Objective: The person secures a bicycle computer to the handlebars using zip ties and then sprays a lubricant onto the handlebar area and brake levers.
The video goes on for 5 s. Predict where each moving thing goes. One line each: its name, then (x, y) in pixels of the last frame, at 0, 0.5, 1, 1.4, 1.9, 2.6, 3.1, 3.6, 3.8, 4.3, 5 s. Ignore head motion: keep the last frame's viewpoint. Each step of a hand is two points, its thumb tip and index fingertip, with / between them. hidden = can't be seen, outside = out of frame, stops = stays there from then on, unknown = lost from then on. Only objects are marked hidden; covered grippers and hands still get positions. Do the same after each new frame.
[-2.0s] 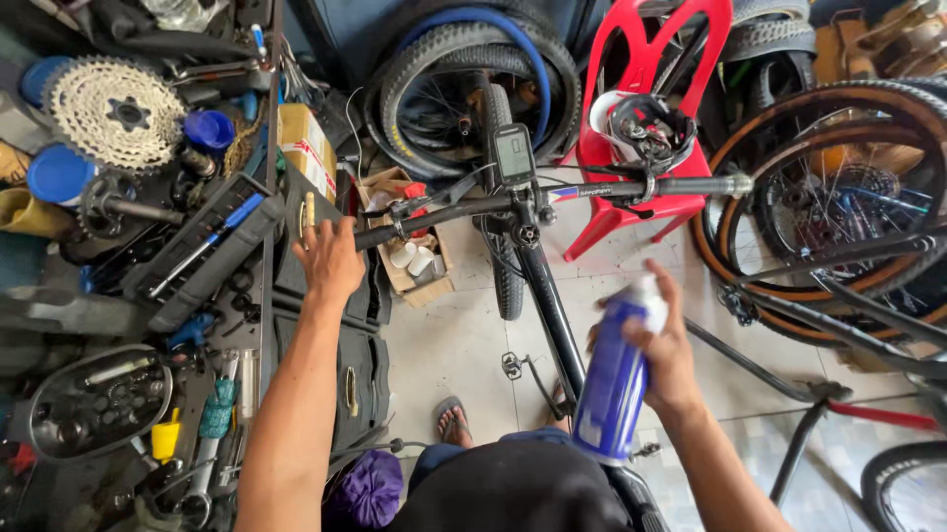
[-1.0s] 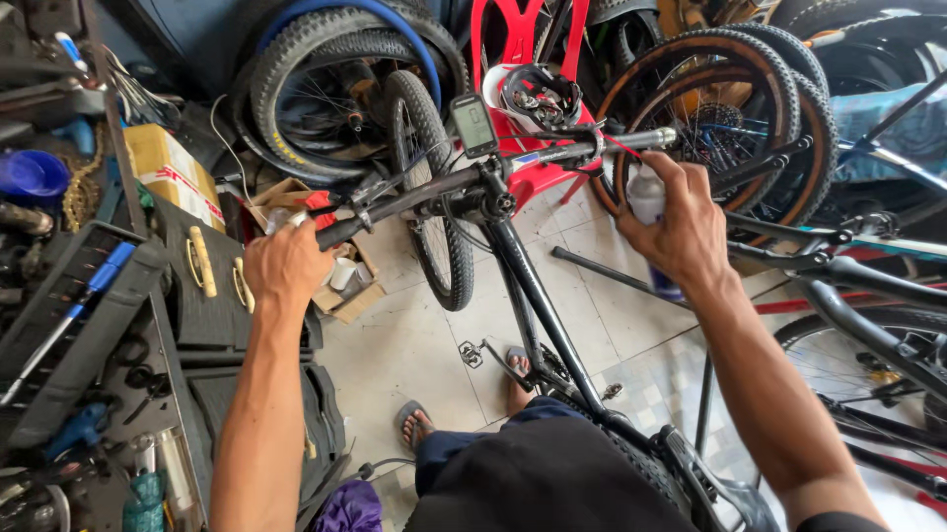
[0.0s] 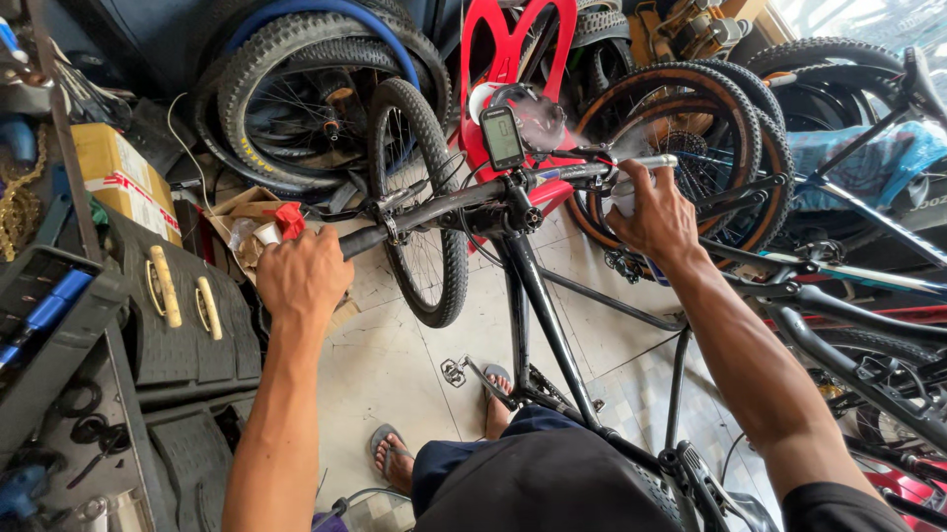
blue spray can with red straw: (630, 207) (653, 243) (637, 219) (684, 254) (666, 240) (690, 314) (664, 284) (679, 310) (695, 358) (762, 419) (755, 408)
black mountain bike: (545, 318) (539, 316) (538, 321) (540, 319) (544, 325) (551, 333) (547, 338) (550, 341) (553, 342) (571, 342) (582, 351)
left hand: (329, 248)/(319, 255) (326, 261)/(311, 265) (329, 260)/(311, 263) (320, 261)/(306, 262) (325, 264)/(308, 258) (322, 262)/(307, 257) (320, 267)/(305, 264) (326, 266)/(307, 266) (327, 266)/(308, 261) (345, 264)/(326, 259) (369, 312)/(343, 308)
right hand: (614, 214)/(625, 162) (627, 229)/(648, 170) (619, 222)/(634, 167) (652, 233)/(686, 171) (619, 232)/(650, 173) (661, 287)/(698, 233) (637, 255)/(668, 204) (652, 282)/(688, 229) (670, 325)/(714, 279) (776, 386)/(862, 366) (801, 408)/(755, 376)

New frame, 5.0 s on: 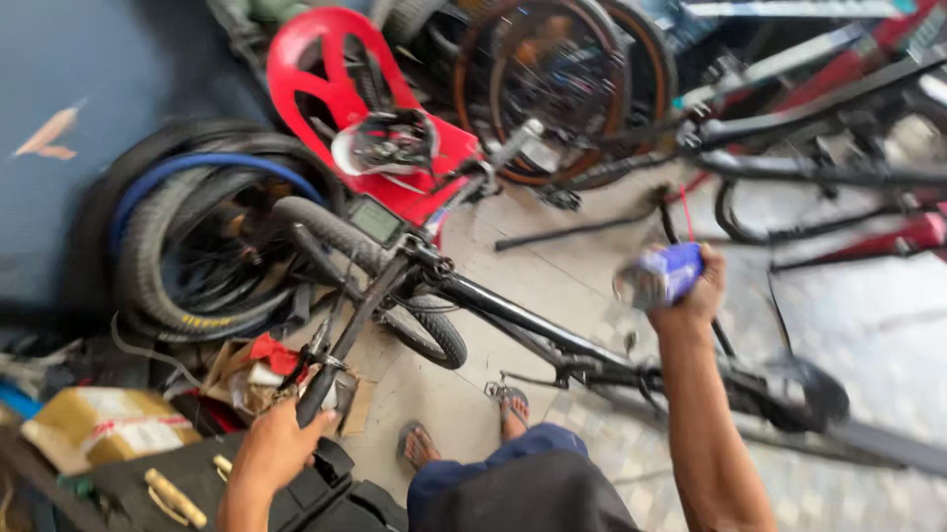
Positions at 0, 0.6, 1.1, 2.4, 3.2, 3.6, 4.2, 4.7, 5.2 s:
blue spray can with red straw: (663, 276) (897, 481) outside (771, 472) (786, 481) (797, 492) (823, 513) outside outside
black mountain bike: (524, 321) (589, 273) (627, 253) (632, 261) (622, 259) stops
left hand: (330, 415)/(314, 424) (450, 384)/(445, 383) (481, 359)/(479, 354) (499, 356)/(496, 352) (492, 355)/(490, 350) (493, 356)/(490, 352) (490, 353)/(488, 350) (487, 349)/(485, 346) (487, 346)/(484, 342)
right hand: (689, 254)/(651, 250) outside outside (880, 487)/(820, 433) (902, 503)/(843, 448) (914, 522)/(854, 463) outside/(894, 484) outside outside

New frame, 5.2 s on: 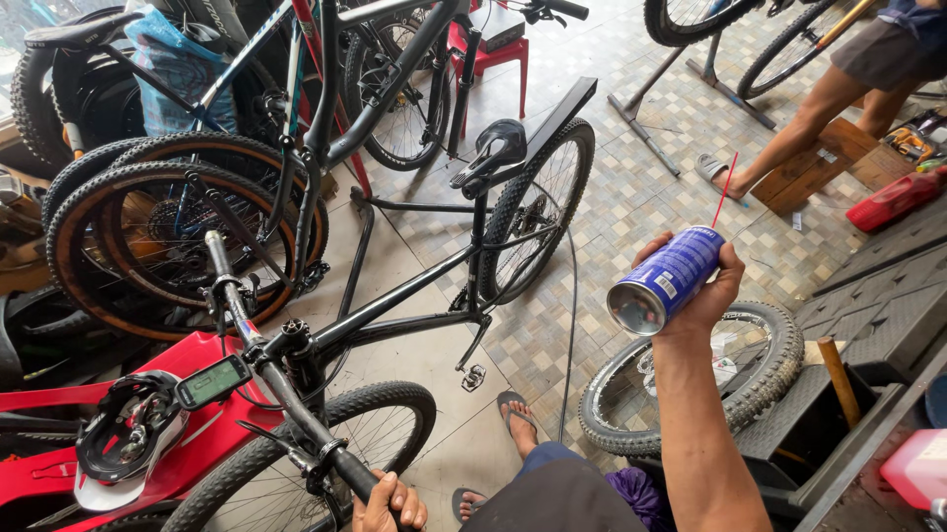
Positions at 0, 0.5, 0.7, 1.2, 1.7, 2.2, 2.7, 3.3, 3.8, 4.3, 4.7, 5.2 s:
blue spray can with red straw: (669, 279) (676, 278) (673, 276) (676, 275) (674, 275) (663, 279) (680, 271) (602, 273) (559, 249) (537, 231) (553, 215) (623, 179)
left hand: (389, 475)/(383, 476) (390, 472)/(385, 474) (389, 476)/(382, 475) (386, 475)/(378, 472) (383, 473)/(377, 472) (403, 473)/(393, 469) (395, 478)/(391, 477) (401, 484)/(395, 481) (396, 488)/(391, 487) (404, 487)/(397, 486) (401, 492)/(392, 489) (403, 494)/(396, 495)
right hand: (730, 244)/(686, 233) (739, 243)/(699, 233) (736, 241)/(696, 230) (741, 241)/(700, 230) (742, 239)/(698, 228) (730, 242)/(676, 231) (757, 228)/(700, 213) (648, 225)/(597, 223) (605, 240)/(566, 245) (549, 197)/(515, 205) (573, 183)/(529, 204) (660, 152)/(602, 164)

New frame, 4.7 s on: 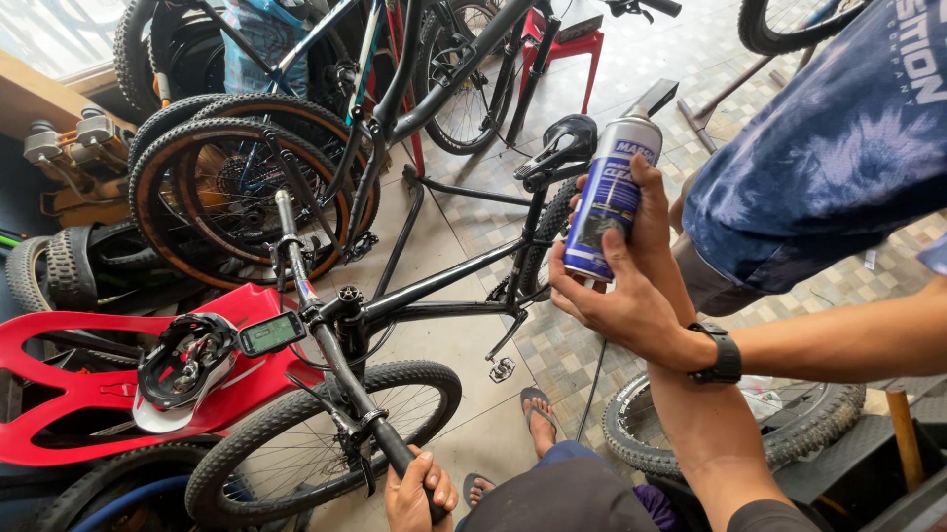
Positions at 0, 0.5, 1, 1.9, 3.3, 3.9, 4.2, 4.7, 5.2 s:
blue spray can with red straw: (611, 197) (693, 164) (711, 183) (654, 222) (566, 240) (462, 341) (466, 414) (492, 527) outside
black mountain bike: (429, 285) (428, 294) (425, 291) (421, 291) (428, 300) (429, 385) (428, 434) (427, 508) (454, 500)
left hand: (427, 455)/(419, 451) (429, 457)/(421, 457) (426, 456)/(420, 453) (427, 457)/(421, 456) (439, 467)/(433, 467) outside outside outside outside
right hand: (637, 164)/(587, 184) (741, 136)/(672, 146) (750, 174)/(687, 177) (696, 185)/(624, 197) (595, 217)/(554, 217) (449, 328)/(434, 249) (437, 412)/(396, 345) outside/(407, 520) outside

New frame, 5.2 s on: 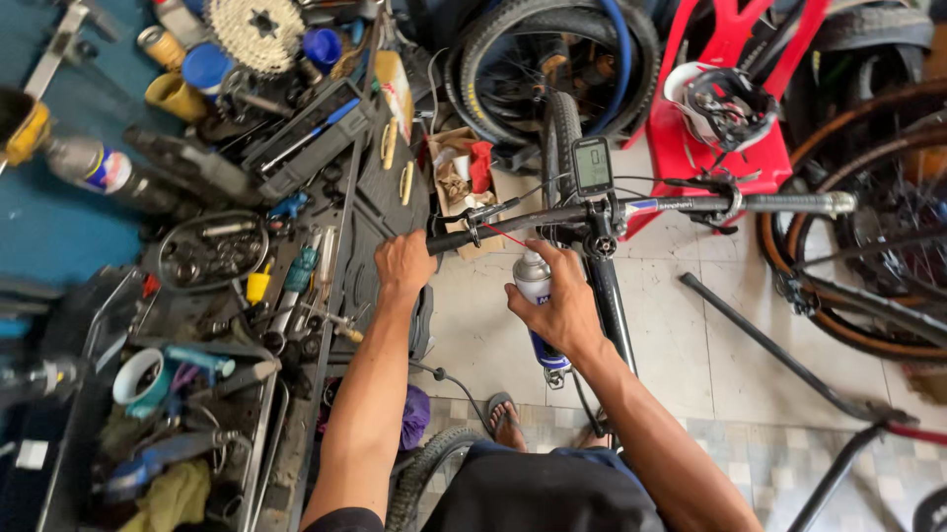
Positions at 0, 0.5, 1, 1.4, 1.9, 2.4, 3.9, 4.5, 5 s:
black mountain bike: (610, 313) (597, 289) stops
left hand: (425, 253)/(420, 248) (418, 271)/(411, 264) (414, 274)/(411, 269) (416, 275)/(411, 269) (416, 276)/(410, 271) stops
right hand: (513, 292)/(535, 243) (502, 294)/(511, 244) (497, 292)/(507, 241) (497, 293)/(508, 243) (498, 291)/(508, 241) (501, 292)/(511, 240) (497, 289)/(516, 241) (497, 288)/(515, 238) (501, 280)/(521, 233)

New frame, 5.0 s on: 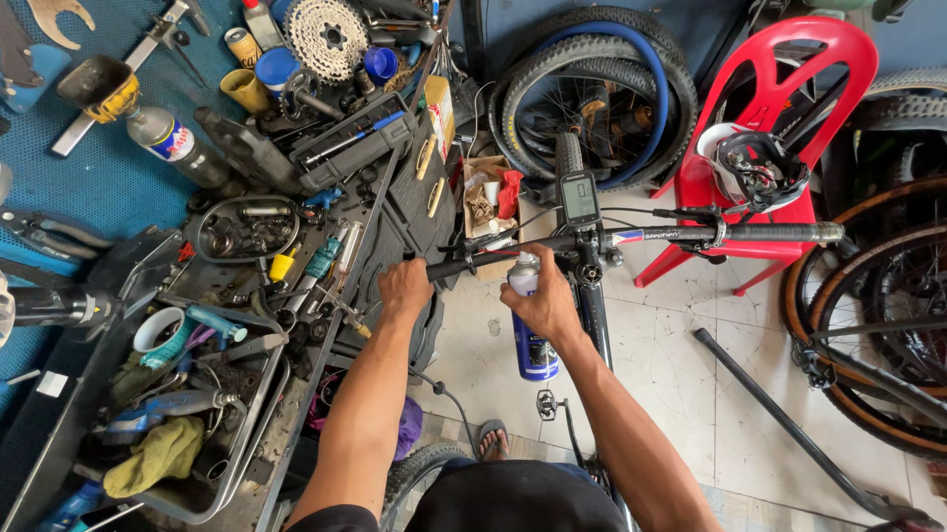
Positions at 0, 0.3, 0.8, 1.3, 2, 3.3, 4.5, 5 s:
blue spray can with red straw: (531, 316) (534, 319) (538, 316) (538, 313) (529, 309) (598, 312) (746, 467) (709, 443)
black mountain bike: (595, 316) (596, 317) (597, 313) (596, 314) (594, 313) (598, 292) (756, 371) (756, 355)
left hand: (423, 284)/(421, 277) (424, 284)/(422, 277) (425, 282)/(423, 276) (423, 282)/(421, 277) (423, 284)/(421, 279) (446, 269)/(446, 266) (603, 324)/(590, 308) (604, 333)/(591, 318)
right hand: (504, 288)/(529, 248) (509, 285)/(535, 250) (513, 282)/(536, 247) (509, 286)/(526, 243) (497, 285)/(511, 239) (582, 278)/(624, 241) (724, 423)/(810, 409) (693, 400)/(769, 372)

